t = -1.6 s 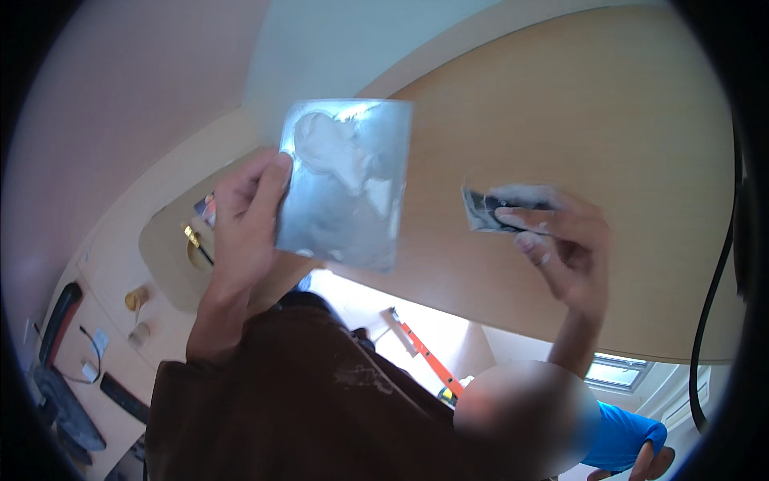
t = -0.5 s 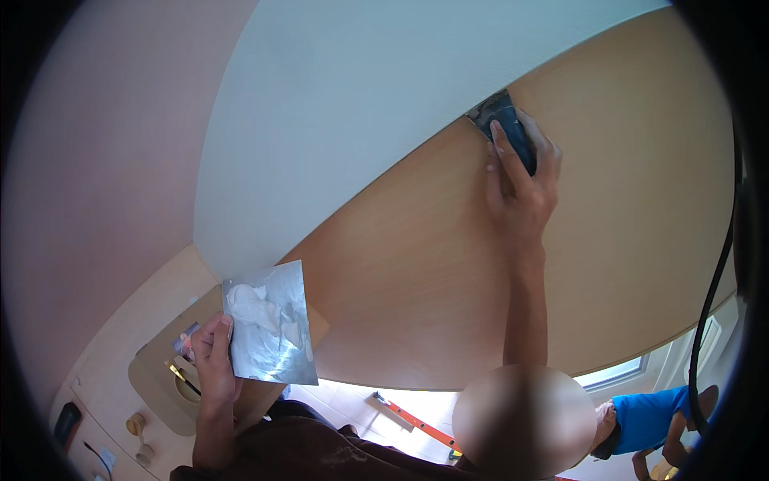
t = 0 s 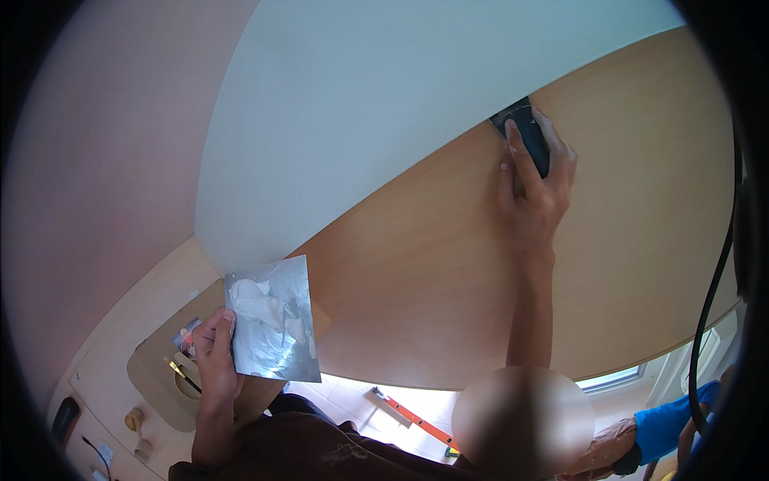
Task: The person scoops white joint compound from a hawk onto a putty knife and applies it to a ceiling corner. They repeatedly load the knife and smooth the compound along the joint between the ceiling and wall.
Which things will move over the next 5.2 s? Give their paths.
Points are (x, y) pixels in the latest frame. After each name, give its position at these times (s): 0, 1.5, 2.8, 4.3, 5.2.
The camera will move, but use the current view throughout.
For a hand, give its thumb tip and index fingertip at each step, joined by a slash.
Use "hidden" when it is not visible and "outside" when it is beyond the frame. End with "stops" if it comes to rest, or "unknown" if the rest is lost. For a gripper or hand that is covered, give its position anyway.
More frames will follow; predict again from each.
square metal hawk with white compound: (272, 320) (262, 324) (276, 352) (306, 368) (308, 365)
dark-handled putty knife: (521, 130) (538, 132) (535, 251) (406, 394) (387, 384)
left hand: (226, 313)/(241, 316) (214, 318)/(230, 320) (224, 345)/(241, 338) (246, 366)/(271, 368) (248, 344)/(272, 337)
right hand: (512, 154)/(511, 125) (531, 161)/(530, 127) (557, 272)/(540, 248) (425, 408)/(405, 410) (401, 399)/(385, 405)

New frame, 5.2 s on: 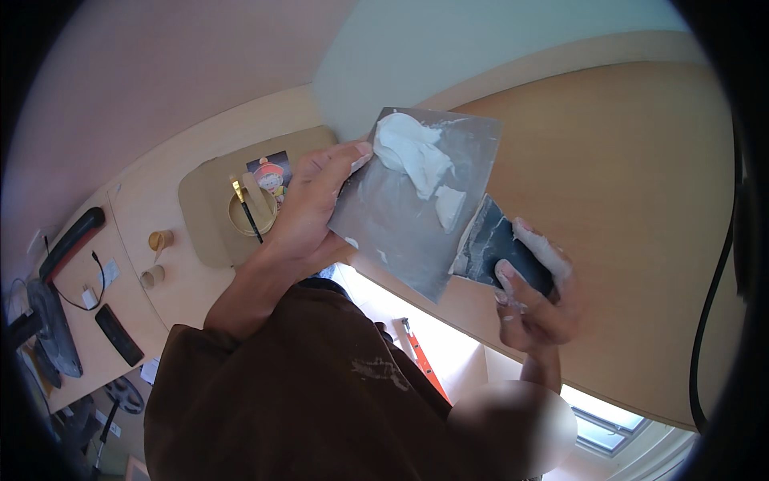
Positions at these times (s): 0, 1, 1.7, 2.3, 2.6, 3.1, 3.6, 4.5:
square metal hawk with white compound: (416, 196) (414, 180) (372, 166) (366, 155) (374, 154) (373, 151) (376, 150) (397, 167)
dark-handled putty knife: (496, 250) (505, 230) (623, 171) (642, 91) (646, 92) (644, 94) (655, 97) (627, 169)
left hand: (361, 143)/(389, 152) (354, 153)/(371, 165) (320, 140)/(336, 156) (318, 133)/(336, 148) (323, 130)/(339, 143) (323, 130)/(339, 143) (322, 129)/(335, 145) (338, 133)/(362, 146)
right hand: (495, 282)/(492, 268) (523, 273)/(500, 244) (619, 203)/(629, 180) (635, 125)/(641, 97) (642, 126)/(643, 94) (645, 121)/(642, 85) (648, 125)/(655, 97) (644, 204)/(632, 180)

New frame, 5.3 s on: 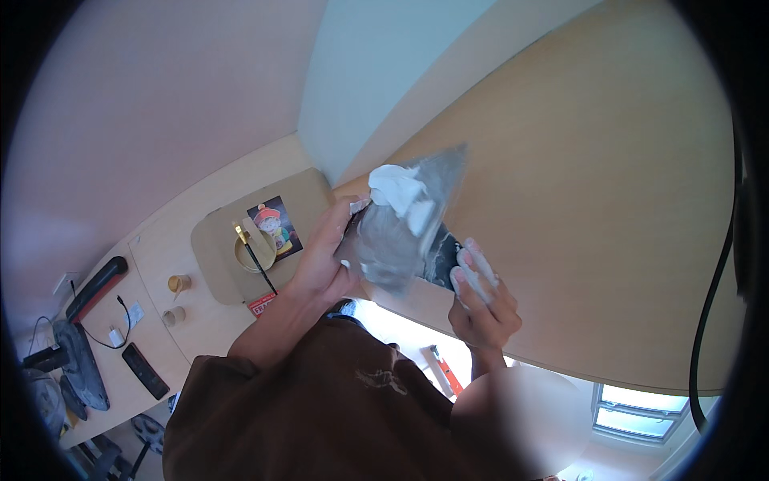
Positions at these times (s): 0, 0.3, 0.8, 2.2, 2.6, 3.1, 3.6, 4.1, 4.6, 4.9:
square metal hawk with white compound: (400, 216) (386, 204) (365, 198) (329, 181) (329, 181) (329, 184) stops
dark-handled putty knife: (448, 262) (490, 270) (479, 249) (563, 68) (567, 72) (569, 74) (565, 68) (574, 65) stops
left hand: (350, 199)/(374, 196) (324, 186)/(352, 192) (302, 186)/(325, 200) (280, 172)/(301, 177) (277, 173)/(296, 177) (278, 176)/(296, 177) (269, 183)/(282, 181) (267, 182)/(282, 179) stops
right hand: (460, 275)/(450, 274) (508, 294)/(504, 284) (510, 271)/(504, 254) (556, 86)/(563, 58) (555, 82)/(563, 57) (557, 81)/(562, 56) (558, 79)/(561, 55) (566, 80)/(573, 55) (563, 76)/(567, 50) (565, 79)/(571, 56)

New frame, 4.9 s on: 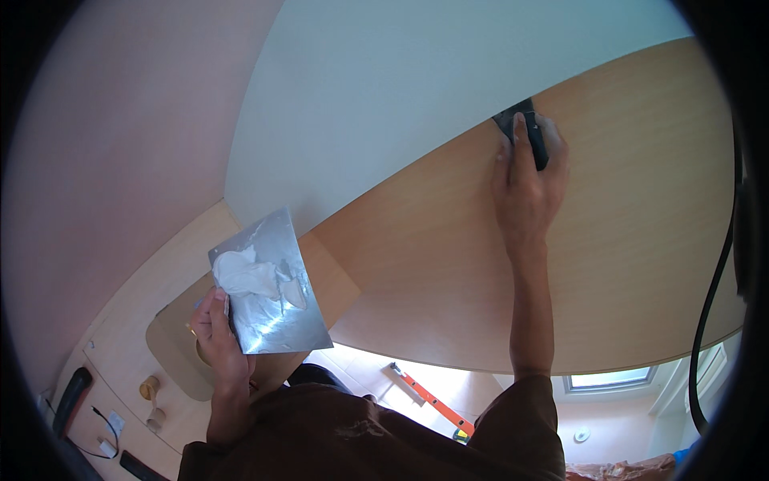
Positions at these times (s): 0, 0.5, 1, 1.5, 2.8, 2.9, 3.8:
square metal hawk with white compound: (269, 287) (268, 285) (268, 290) (264, 299) (256, 297) (251, 293) (243, 286)
dark-handled putty knife: (521, 129) (535, 126) (547, 146) (421, 256) (342, 314) (343, 305) (329, 302)
left hand: (214, 294)/(231, 286) (214, 293)/(224, 285) (212, 297)/(229, 293) (211, 288)/(231, 288) (198, 297)/(222, 306) (192, 290)/(215, 301) (185, 274)/(209, 276)
right hand: (512, 141)/(522, 118) (521, 135)/(532, 110) (534, 161)/(546, 138) (452, 259)/(431, 232) (374, 331)/(355, 313) (368, 324)/(350, 306) (359, 317)/(332, 299)

